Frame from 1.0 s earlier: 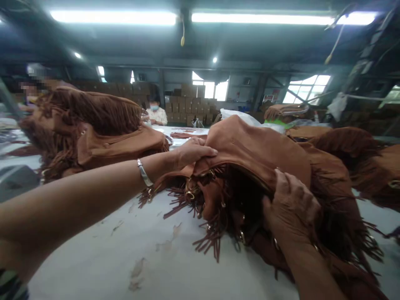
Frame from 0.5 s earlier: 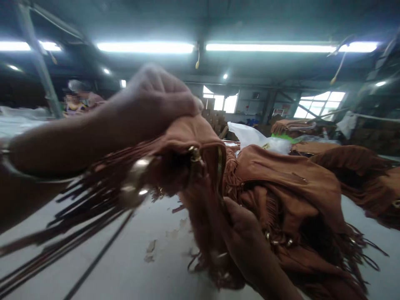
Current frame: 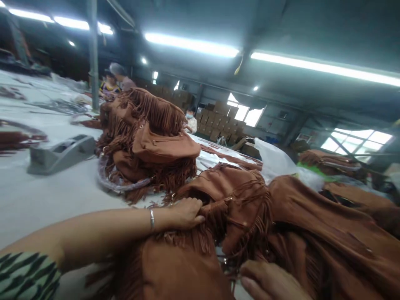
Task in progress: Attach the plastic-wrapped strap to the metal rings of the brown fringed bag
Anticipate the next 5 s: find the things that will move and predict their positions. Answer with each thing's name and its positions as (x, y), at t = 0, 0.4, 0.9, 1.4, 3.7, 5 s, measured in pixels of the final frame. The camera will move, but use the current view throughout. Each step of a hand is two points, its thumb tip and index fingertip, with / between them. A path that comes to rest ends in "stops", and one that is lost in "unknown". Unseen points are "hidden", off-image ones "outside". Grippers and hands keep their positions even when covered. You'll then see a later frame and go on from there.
brown fringed suede bag: (178, 262) (189, 219) (177, 213) (181, 214) (183, 288) outside
plastic-wrapped brown strap: hidden hidden hidden hidden (341, 199) (263, 299)
left hand: (207, 215)/(202, 209) (205, 220)/(202, 218) (205, 214)/(201, 216) (205, 212)/(201, 214) (202, 224)/(201, 219) (244, 241)/(231, 241)

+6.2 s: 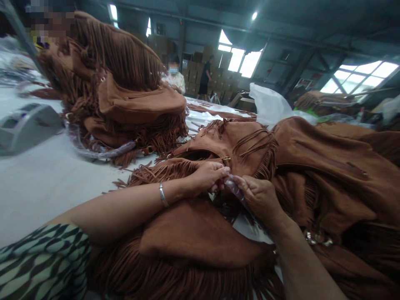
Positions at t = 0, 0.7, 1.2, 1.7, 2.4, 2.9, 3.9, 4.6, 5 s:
brown fringed suede bag: (189, 236) (190, 233) (189, 233) (190, 230) (186, 232) (186, 237) (183, 232) (182, 234) (181, 238)
plastic-wrapped brown strap: (245, 203) (246, 202) (258, 209) (259, 214) (259, 213) (254, 211) (239, 208) (242, 212) (247, 215)
left hand: (230, 170)/(225, 178) (233, 172)/(224, 177) (237, 176)/(230, 178) (223, 163)/(219, 161) (226, 187)/(225, 176) (219, 195)/(224, 180) (221, 181)/(226, 166) (223, 182)/(226, 167) (225, 188)/(227, 175)
right hand: (236, 178)/(241, 193) (236, 181)/(246, 195) (246, 172)/(237, 185) (236, 173)/(239, 187) (244, 167)/(241, 177) (239, 170)/(240, 180) (221, 177)/(225, 179) (223, 174)/(227, 178) (224, 177)/(227, 182)

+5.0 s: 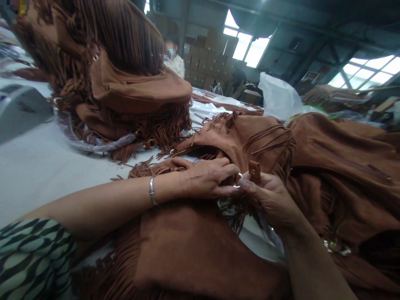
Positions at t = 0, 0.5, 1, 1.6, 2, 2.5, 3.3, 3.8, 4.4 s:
brown fringed suede bag: (189, 246) (187, 247) (188, 249) (188, 249) (189, 247) (187, 247) (187, 244) (186, 250) (191, 258)
plastic-wrapped brown strap: (267, 227) (273, 222) (260, 225) (258, 227) (260, 226) (258, 230) (259, 227) (262, 227) (261, 233)
left hand: (239, 192)/(239, 177) (237, 195)/(230, 181) (234, 196)/(231, 183) (234, 200)/(235, 181) (235, 191)/(230, 173) (233, 194)/(234, 173) (236, 188)/(232, 172) (238, 197)/(238, 181) (238, 203)/(235, 176)
right hand: (240, 181)/(242, 185) (265, 166)/(252, 183) (238, 182)/(240, 185) (235, 181)/(239, 191) (238, 180)/(243, 190) (238, 176)/(241, 190) (237, 178)/(240, 183) (244, 176)/(249, 189) (236, 182)/(241, 188)

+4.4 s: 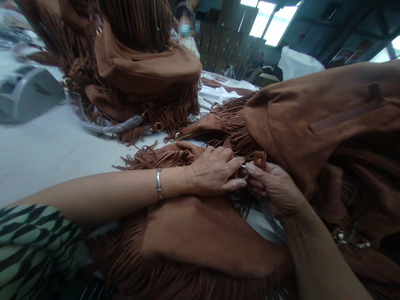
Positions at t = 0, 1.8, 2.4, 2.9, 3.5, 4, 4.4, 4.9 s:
brown fringed suede bag: (195, 233) (192, 226) stops
plastic-wrapped brown strap: (269, 215) (251, 205) (248, 204) (245, 201) (244, 200) (246, 199) (248, 197) (258, 205)
left hand: (246, 186)/(244, 160) (230, 171)/(226, 165) (229, 171)/(225, 165) (229, 172)/(226, 165) (228, 172)/(225, 166) (229, 172)/(225, 164) (229, 172)/(231, 159) (233, 172)/(234, 159)
right hand: (246, 164)/(250, 172) (233, 179)/(228, 175) (230, 178)/(230, 179) (230, 179)/(233, 185) (227, 175)/(231, 184) (229, 174)/(230, 180) (234, 170)/(234, 174) (237, 172)/(238, 180)

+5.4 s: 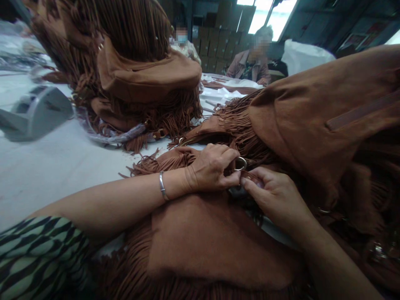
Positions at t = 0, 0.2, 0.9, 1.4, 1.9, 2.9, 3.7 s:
plastic-wrapped brown strap: (264, 208) (261, 207) (258, 208) (258, 208) (257, 207) (280, 218) (276, 221)
left hand: (238, 171)/(237, 159) (237, 169)/(236, 161) (236, 171)/(238, 161) (236, 171)/(238, 163) (236, 173)/(234, 168) (241, 188)/(243, 174) (237, 185)/(234, 174)

